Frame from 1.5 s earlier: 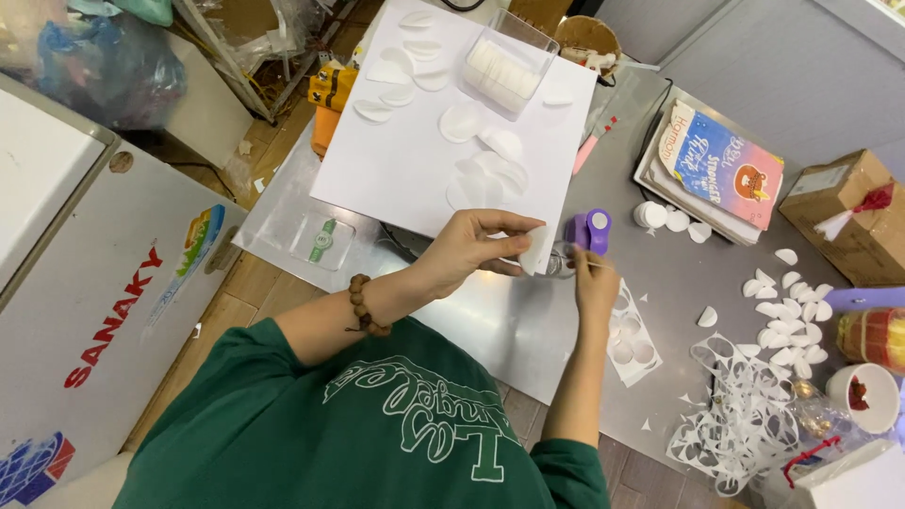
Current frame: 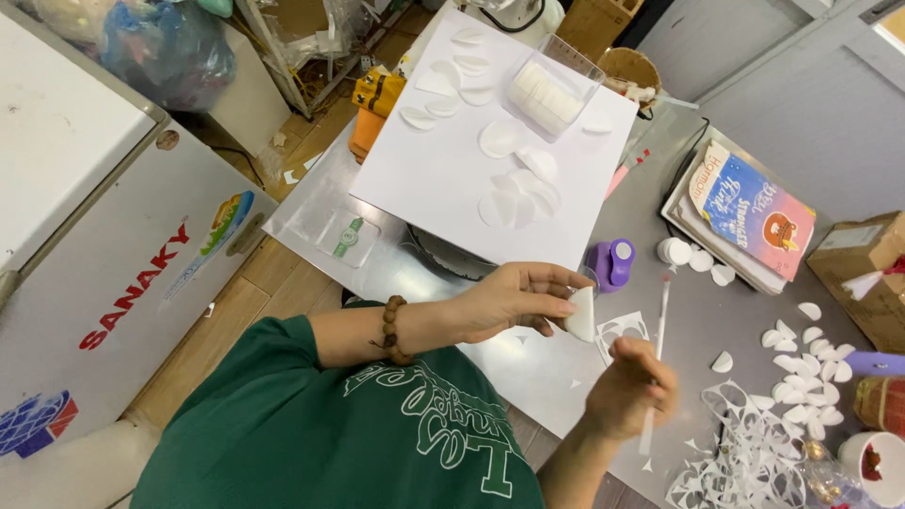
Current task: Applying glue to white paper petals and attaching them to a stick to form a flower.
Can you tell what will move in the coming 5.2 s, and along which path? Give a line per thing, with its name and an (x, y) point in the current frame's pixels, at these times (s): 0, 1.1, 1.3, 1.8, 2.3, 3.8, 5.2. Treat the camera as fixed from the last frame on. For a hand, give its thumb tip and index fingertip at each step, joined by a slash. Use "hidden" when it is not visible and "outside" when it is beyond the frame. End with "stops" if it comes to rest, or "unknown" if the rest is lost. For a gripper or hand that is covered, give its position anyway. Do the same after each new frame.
thin white paintbrush: (655, 368) (618, 348) (609, 331) (603, 324) (594, 359) (616, 320) (607, 326)
folded white paper petal: (581, 314) (588, 307) (573, 288) (571, 283) (566, 289) (579, 307) (592, 324)
white paper half-circle: hidden (533, 223) (559, 273) hidden hidden hidden hidden
left hand: (566, 306)/(588, 288) (524, 222)/(514, 221) (543, 271)/(532, 272) (550, 284)/(540, 286) (564, 277)/(570, 270) (576, 315)/(597, 302) (550, 365)/(599, 306)
right hand: (656, 392)/(642, 362) (598, 318)/(600, 321) (579, 302)/(587, 303) (571, 295)/(578, 296) (570, 300)/(580, 303) (595, 317)/(593, 313) (589, 343)/(594, 342)

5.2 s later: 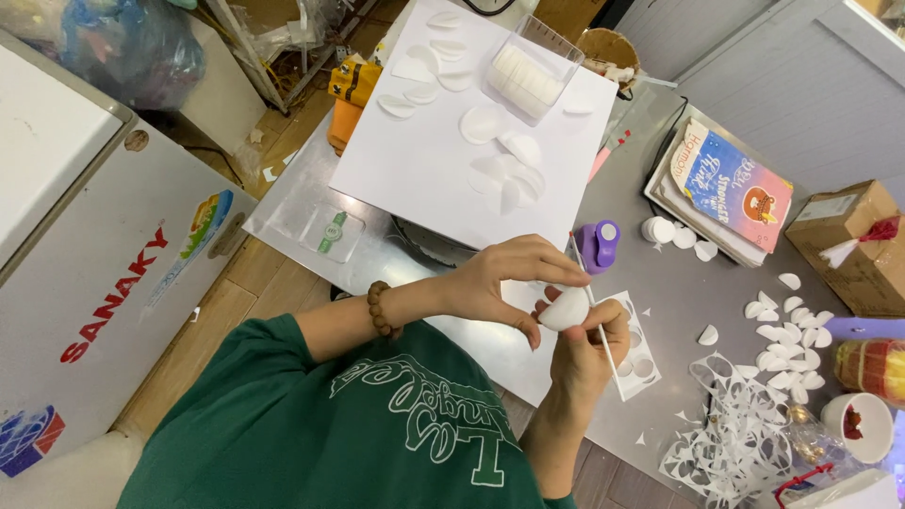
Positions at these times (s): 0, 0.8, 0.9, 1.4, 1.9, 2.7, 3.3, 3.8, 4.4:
thin white paintbrush: (594, 308) (649, 331) (658, 335) (706, 339) (660, 357) (554, 308) (591, 346) (599, 329) (608, 315)
folded white paper petal: (566, 310) (662, 296) (668, 307) (727, 289) stops
layered white paper petal: hidden hidden hidden hidden (455, 130) (504, 270) (553, 302) (560, 282) (571, 266)
white paper half-circle: (520, 147) (520, 147) (520, 147) (520, 147) (520, 147) (520, 147) (512, 136) (505, 126) (542, 212)
left hand: (538, 351)/(583, 288) (547, 348)/(585, 280) (532, 337)/(563, 278) (458, 188)/(453, 161) (463, 136)/(459, 118) (492, 259)/(495, 241) (517, 141)/(516, 131) (504, 111)/(501, 104) (544, 207)/(546, 196)
right hand: (576, 327)/(582, 324) (611, 311)/(633, 324) (632, 311)/(649, 324) (721, 324)/(724, 317) (672, 345)/(662, 346) (526, 273)/(539, 250) (560, 304)/(568, 301) (567, 282)/(572, 278) (582, 271)/(583, 268)

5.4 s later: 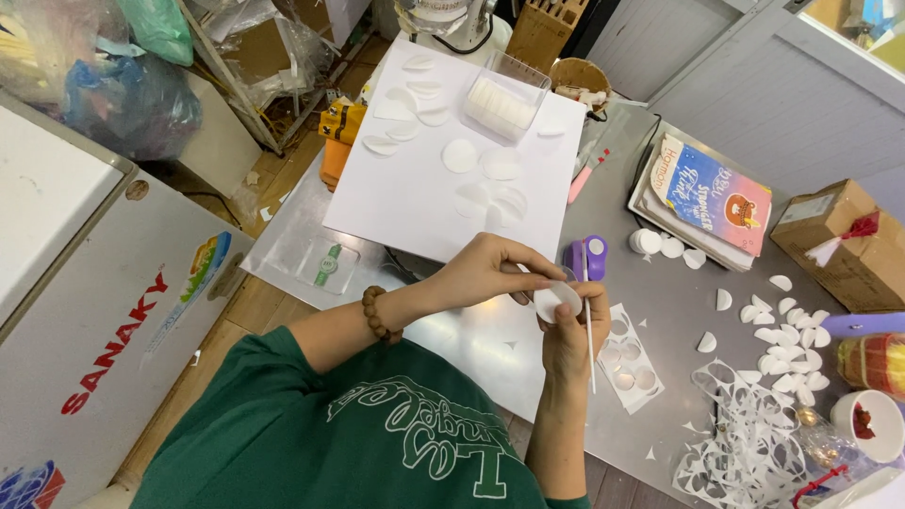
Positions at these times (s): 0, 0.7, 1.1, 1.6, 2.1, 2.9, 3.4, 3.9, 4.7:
thin white paintbrush: (588, 318) (586, 328) (585, 334) (602, 339) (590, 350) (576, 359) (639, 295) (619, 293) (610, 361)
layered white paper petal: (557, 301) (556, 306) (539, 301) (553, 305) (551, 304) (552, 309) (525, 278) (494, 269) (540, 314)
left hand: (545, 285)/(562, 275) (541, 286)/(564, 274) (532, 305)/(548, 275) (533, 329)/(544, 299) (530, 323)/(537, 286) (528, 316)/(546, 301) (503, 270)/(524, 265) (476, 261)/(491, 255) (517, 302)/(536, 301)
right hand: (567, 302)/(570, 298) (599, 316)/(566, 309) (548, 309)/(563, 299) (573, 304)/(571, 300) (541, 331)/(567, 315) (525, 328)/(554, 314) (621, 273)/(618, 276) (607, 277)/(598, 280) (631, 378)/(601, 345)

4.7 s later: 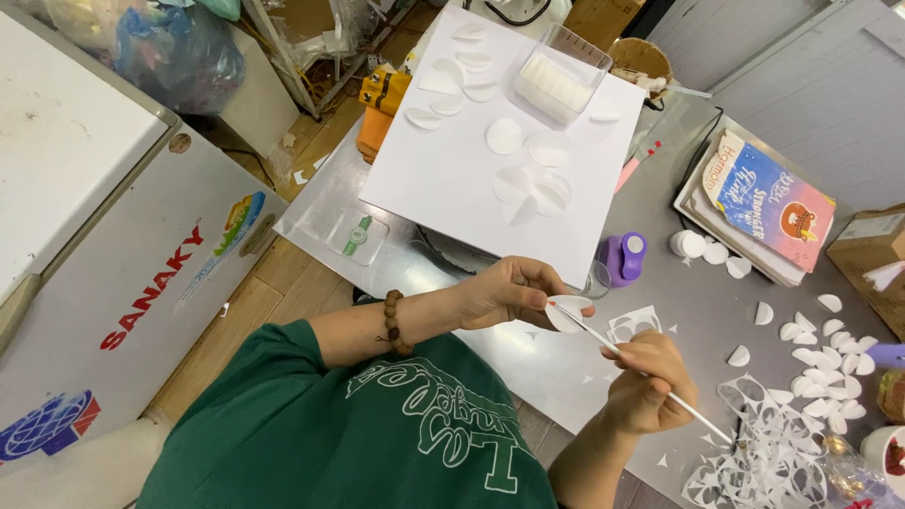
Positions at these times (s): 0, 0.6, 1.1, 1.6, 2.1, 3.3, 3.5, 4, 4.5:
thin white paintbrush: (639, 370) (509, 207) (432, 109) (419, 218) (410, 211) (433, 234) (440, 239) (441, 224) (471, 281)
layered white paper petal: (568, 312) (480, 264) (302, 173) (337, 169) (356, 181) (358, 215) (362, 215) (389, 200) (450, 235)
white paper half-circle: (423, 119) (423, 119) (390, 150) (352, 186) hidden hidden hidden hidden hidden
left hand: (545, 298)/(565, 298) (463, 259)/(478, 246) (276, 170)/(301, 166) (315, 187)/(333, 148) (334, 204)/(353, 175) (340, 220)/(348, 200) (338, 221)/(348, 202) (373, 191)/(387, 187) (432, 229)/(444, 221)
right hand: (662, 392)/(630, 352) (567, 263)/(565, 243) (410, 134)/(407, 125) (369, 196)/(391, 227) (364, 186)/(376, 217) (373, 217)/(383, 221) (379, 222)/(392, 228) (389, 212)/(405, 219) (469, 252)/(481, 250)

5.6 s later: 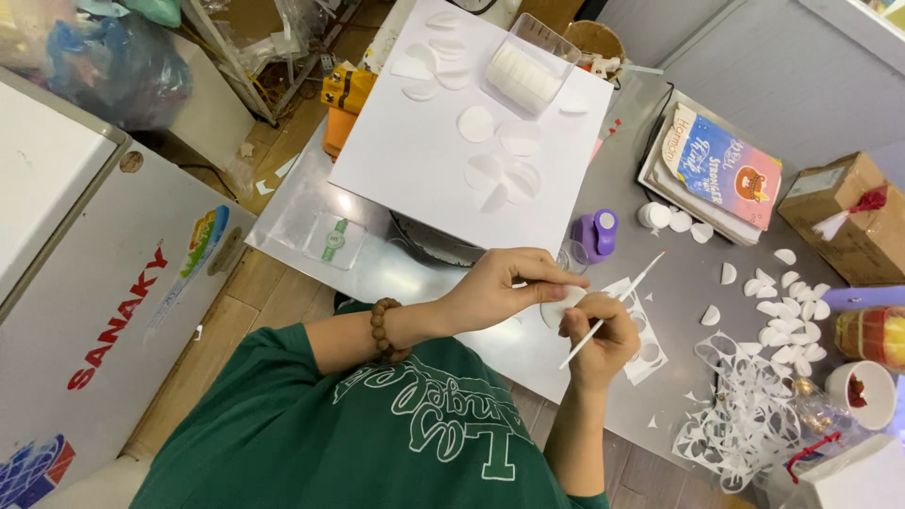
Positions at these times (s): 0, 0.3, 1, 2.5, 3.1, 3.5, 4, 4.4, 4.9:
thin white paintbrush: (612, 310) (623, 322) (586, 269) (582, 303) (607, 308) (611, 307) (633, 272) (641, 268) (648, 273)
layered white paper petal: (561, 307) (562, 277) (512, 259) (553, 323) (586, 296) (582, 291) (583, 251) (591, 240) (603, 242)
white paper half-circle: (518, 139) (518, 139) (518, 139) (518, 139) (520, 135) (522, 133) (557, 176) (581, 235) hidden
left hand: (563, 298)/(584, 282) (565, 273)/(582, 255) (513, 250)/(528, 237) (552, 310)/(557, 280) (524, 142)/(517, 138) (521, 120)/(512, 118) (543, 172)/(535, 165) (566, 238)/(558, 231) (585, 258)/(581, 245)
right hand: (569, 309)/(576, 317) (556, 308)/(571, 302) (582, 255)/(577, 269) (557, 309)/(555, 289) (591, 302)/(595, 295) (590, 296)/(592, 293) (596, 257)/(601, 259) (598, 246)/(606, 249) (605, 247)/(614, 250)

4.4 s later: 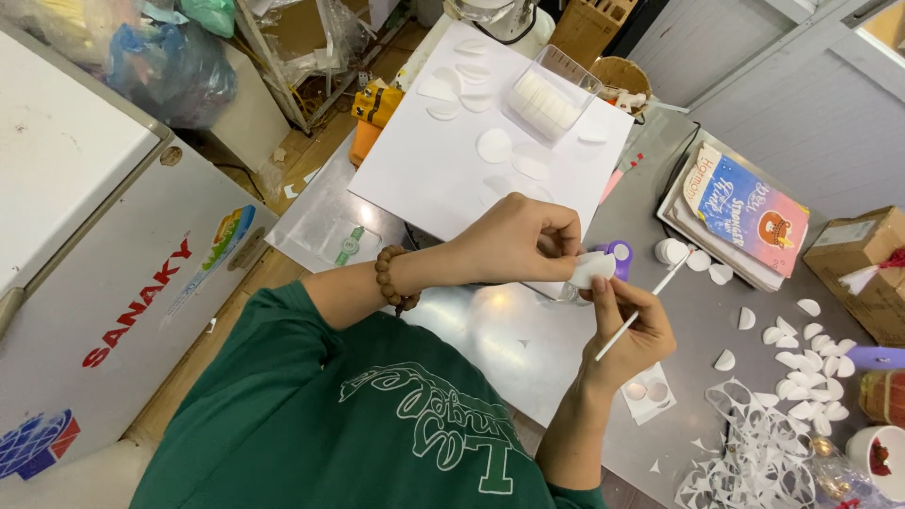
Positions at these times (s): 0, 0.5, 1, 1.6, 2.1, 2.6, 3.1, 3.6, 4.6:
thin white paintbrush: (643, 304) (651, 310) (656, 323) (653, 324) (623, 312) (637, 313) (609, 322) (644, 324) (630, 339)
layered white paper petal: (594, 271) (606, 274) (591, 297) (597, 299) (592, 311) (605, 312) (576, 325) (580, 312) (586, 326)
left hand: (568, 266)/(561, 259) (585, 288)/(582, 274) (587, 294)/(593, 285) (589, 316)/(591, 302) (597, 311)/(608, 300) (563, 346)/(618, 294) (570, 343)/(596, 323) (566, 354)/(623, 308) (570, 341)/(602, 313)
right hand: (601, 277)/(610, 282) (608, 279)/(617, 284) (602, 299)/(616, 304) (578, 316)/(608, 308) (599, 317)/(603, 310) (614, 317)/(617, 308) (584, 331)/(588, 315) (595, 327)/(610, 320) (608, 349)/(609, 342)

